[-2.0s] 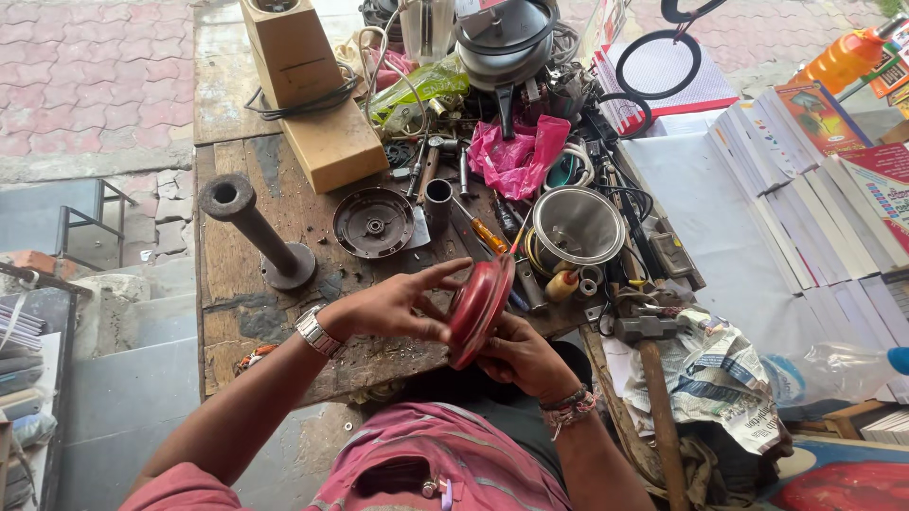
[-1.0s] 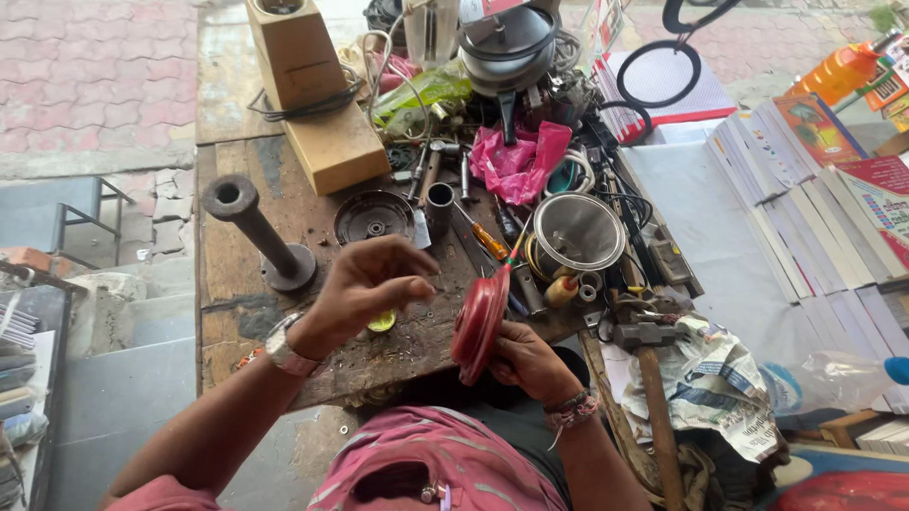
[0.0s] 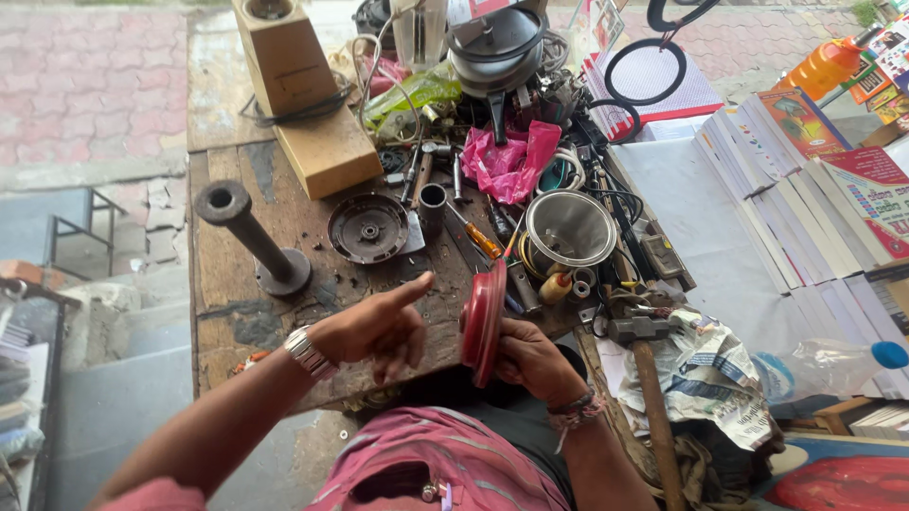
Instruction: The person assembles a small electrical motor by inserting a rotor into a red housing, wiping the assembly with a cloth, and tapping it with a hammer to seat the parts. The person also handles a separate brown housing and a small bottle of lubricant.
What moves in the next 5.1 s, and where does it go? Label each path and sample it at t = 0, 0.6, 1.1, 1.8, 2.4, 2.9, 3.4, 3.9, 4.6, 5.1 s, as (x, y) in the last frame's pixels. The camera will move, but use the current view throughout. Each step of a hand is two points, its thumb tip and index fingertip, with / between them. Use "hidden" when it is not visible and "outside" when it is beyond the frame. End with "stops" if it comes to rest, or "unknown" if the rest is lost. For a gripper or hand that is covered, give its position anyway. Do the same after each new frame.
red motor housing: (483, 322) (465, 333) (477, 344) (490, 335) (495, 335) (498, 332) (514, 321) (504, 325) (494, 330) (506, 323)
left hand: (417, 298)/(419, 342) (447, 354)/(474, 281) (456, 333)/(486, 336) (461, 395)/(495, 279) (449, 276)/(450, 255) (469, 373)/(490, 284) (464, 335)/(467, 280) (470, 384)/(505, 277) (408, 260)/(435, 284) (478, 335)/(485, 259)
right hand: (494, 336)/(477, 339) (478, 362)/(460, 336) (491, 361)/(470, 353) (498, 351)/(483, 355) (505, 352)/(490, 359) (507, 345)/(492, 356) (525, 334)/(513, 341) (515, 340)/(501, 350) (509, 345)/(492, 353) (518, 338)/(506, 346)

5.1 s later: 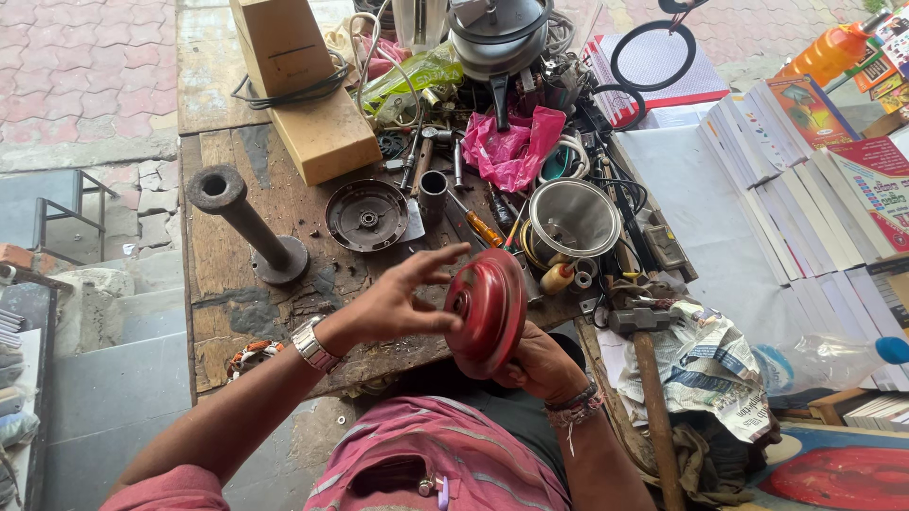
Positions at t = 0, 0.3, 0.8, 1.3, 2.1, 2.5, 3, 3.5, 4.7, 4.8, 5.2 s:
red motor housing: (486, 314) (490, 322) (499, 325) (494, 332) (478, 339) (479, 332) (488, 330) (477, 338) (478, 321) (479, 321) (483, 330)
left hand: (455, 327)/(465, 247) (455, 371)/(491, 274) (435, 301)/(425, 323) (451, 380)/(473, 268) (477, 319)/(477, 324) (418, 251)/(426, 257) (465, 342)/(456, 272) (466, 385)/(469, 275) (455, 373)/(462, 260) (448, 384)/(477, 278) (447, 364)/(495, 350)
right hand: (499, 329)/(487, 338) (504, 333)/(481, 339) (510, 341)/(498, 347) (506, 345)/(491, 357) (493, 352)/(474, 356) (492, 350)/(484, 362) (502, 343)/(487, 351) (487, 350)/(474, 361) (494, 335)/(478, 335) stops

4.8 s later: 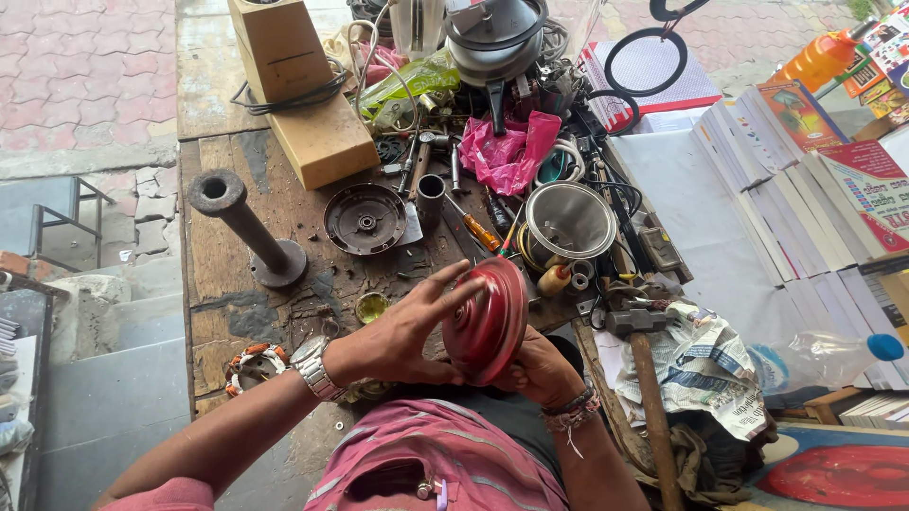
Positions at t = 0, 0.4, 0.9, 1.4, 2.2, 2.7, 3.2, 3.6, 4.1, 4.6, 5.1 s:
red motor housing: (484, 321) (488, 329) (493, 322) (479, 323) (471, 330) (479, 307) (470, 296) (460, 296) (438, 255) (454, 263) (453, 264)
left hand: (455, 381)/(482, 277) (454, 363)/(501, 347) (430, 304)/(423, 325) (431, 387)/(470, 282) (411, 315)/(441, 310) (440, 302)/(433, 252) (459, 361)/(448, 269) (438, 305)/(432, 265) (395, 247)/(415, 240) (408, 248)/(432, 246) (411, 248)/(431, 248)
right hand: (503, 332)/(482, 334) (502, 336)/(480, 337) (505, 337)/(495, 343) (495, 336)/(477, 342) (489, 337)/(472, 345) (492, 325)/(484, 330) (482, 314)/(470, 319) (463, 316)/(445, 297) (489, 286)/(487, 259) (461, 284)/(466, 249) (454, 302)/(462, 261)

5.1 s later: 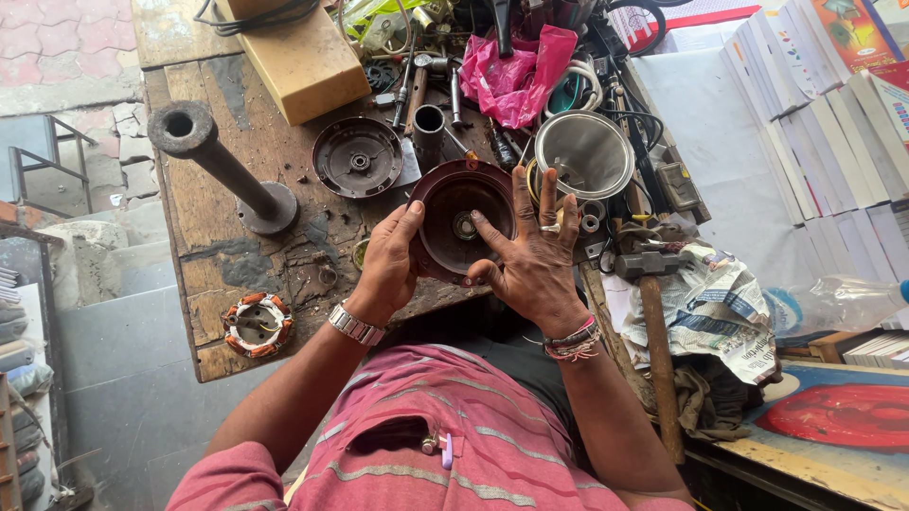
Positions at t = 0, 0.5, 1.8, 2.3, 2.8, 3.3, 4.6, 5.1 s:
red motor housing: (464, 223) (465, 224) (466, 223) (465, 219) (462, 233) (474, 241) (477, 228) (479, 230)
left hand: (414, 205)/(437, 202) (416, 203)/(444, 206) (415, 203)/(439, 207) (418, 207)/(435, 206) (423, 222)/(435, 219) (438, 223)/(455, 219) (430, 215)/(449, 214) (431, 215)/(451, 215)
right hand: (467, 270)/(475, 218) (463, 279)/(474, 221) (458, 288)/(476, 232) (502, 268)/(479, 243) (511, 246)/(499, 220) (501, 247)/(477, 232) (461, 297)/(477, 242) (470, 293)/(495, 232)

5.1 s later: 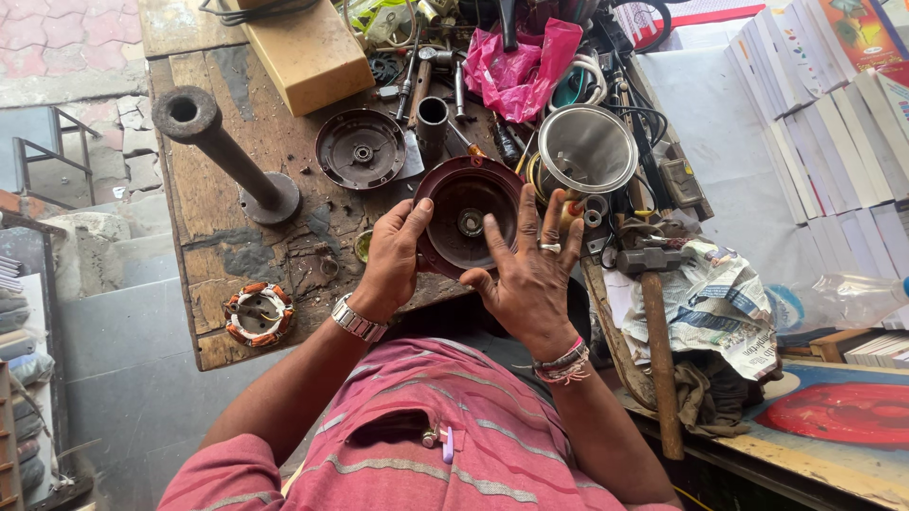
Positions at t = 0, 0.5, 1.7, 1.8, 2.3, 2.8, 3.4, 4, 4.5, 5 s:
red motor housing: (470, 219) (469, 219) (433, 214) (435, 214) (438, 224) stops
brown cloth rag: (703, 395) (703, 395) (703, 395) (703, 395) (709, 376) (726, 384) (459, 312) (451, 292) (467, 277) (618, 351)
left hand: (422, 201)/(442, 203) (421, 199)/(442, 201) (415, 221)/(409, 216) (423, 223)/(416, 219) (436, 258)/(428, 263) (479, 296)/(494, 300) (464, 266)/(477, 271) (445, 256)/(468, 257) (462, 260)/(474, 255) (521, 337)/(533, 327)
right hand: (459, 278)/(485, 220) (460, 276)/(481, 226) (666, 283)/(715, 265) (736, 314)/(799, 308) (705, 394)/(793, 374) (769, 417)/(896, 450) (464, 322)/(468, 282) (449, 316)/(447, 270) (458, 344)/(451, 306) (658, 355)/(662, 339)

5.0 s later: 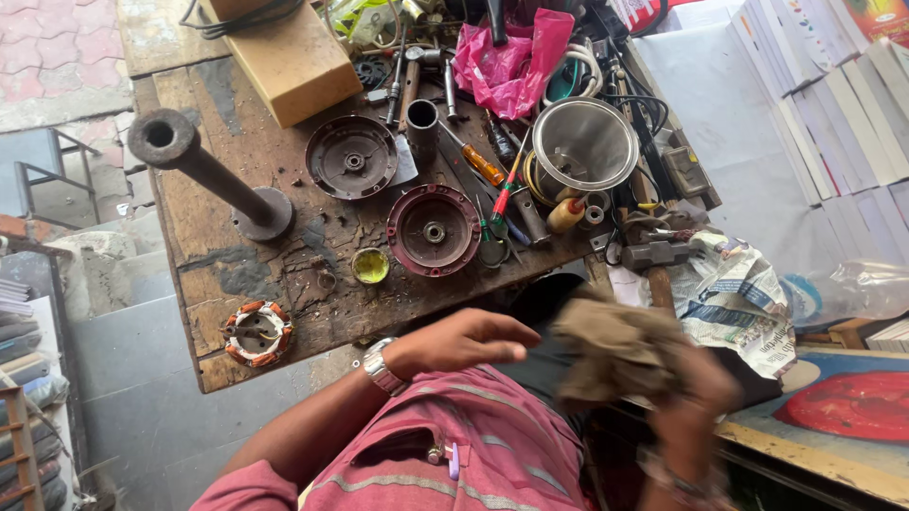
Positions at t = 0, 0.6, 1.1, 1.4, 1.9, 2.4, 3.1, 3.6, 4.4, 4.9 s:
brown cloth rag: (618, 355) (706, 383) stops
small tin of yellow grease: (369, 265) (369, 265) (369, 260) (369, 259) (412, 254) (410, 256) (376, 263) stops
small oil bottle with red cap: (565, 214) (565, 214) (565, 214) (565, 214) (565, 214) (565, 214) (563, 213) (492, 248) (316, 169) (323, 167)
left hand: (515, 347)/(528, 334) (354, 241)/(330, 219) (380, 281)/(345, 238) (382, 275)/(350, 241) (407, 277)/(388, 236) (412, 275)/(386, 234) (384, 298)/(348, 242) (417, 265)/(443, 263) (326, 158)/(283, 141) (333, 157)/(298, 140)
right hand: (660, 357)/(663, 340) (712, 377)/(743, 356) (503, 361)/(502, 328) (486, 362)/(482, 333) (465, 279)/(426, 260) (466, 272)/(444, 265) (547, 221)/(617, 193) (489, 262)/(554, 215) (452, 299)/(508, 238) (455, 288)/(506, 230)

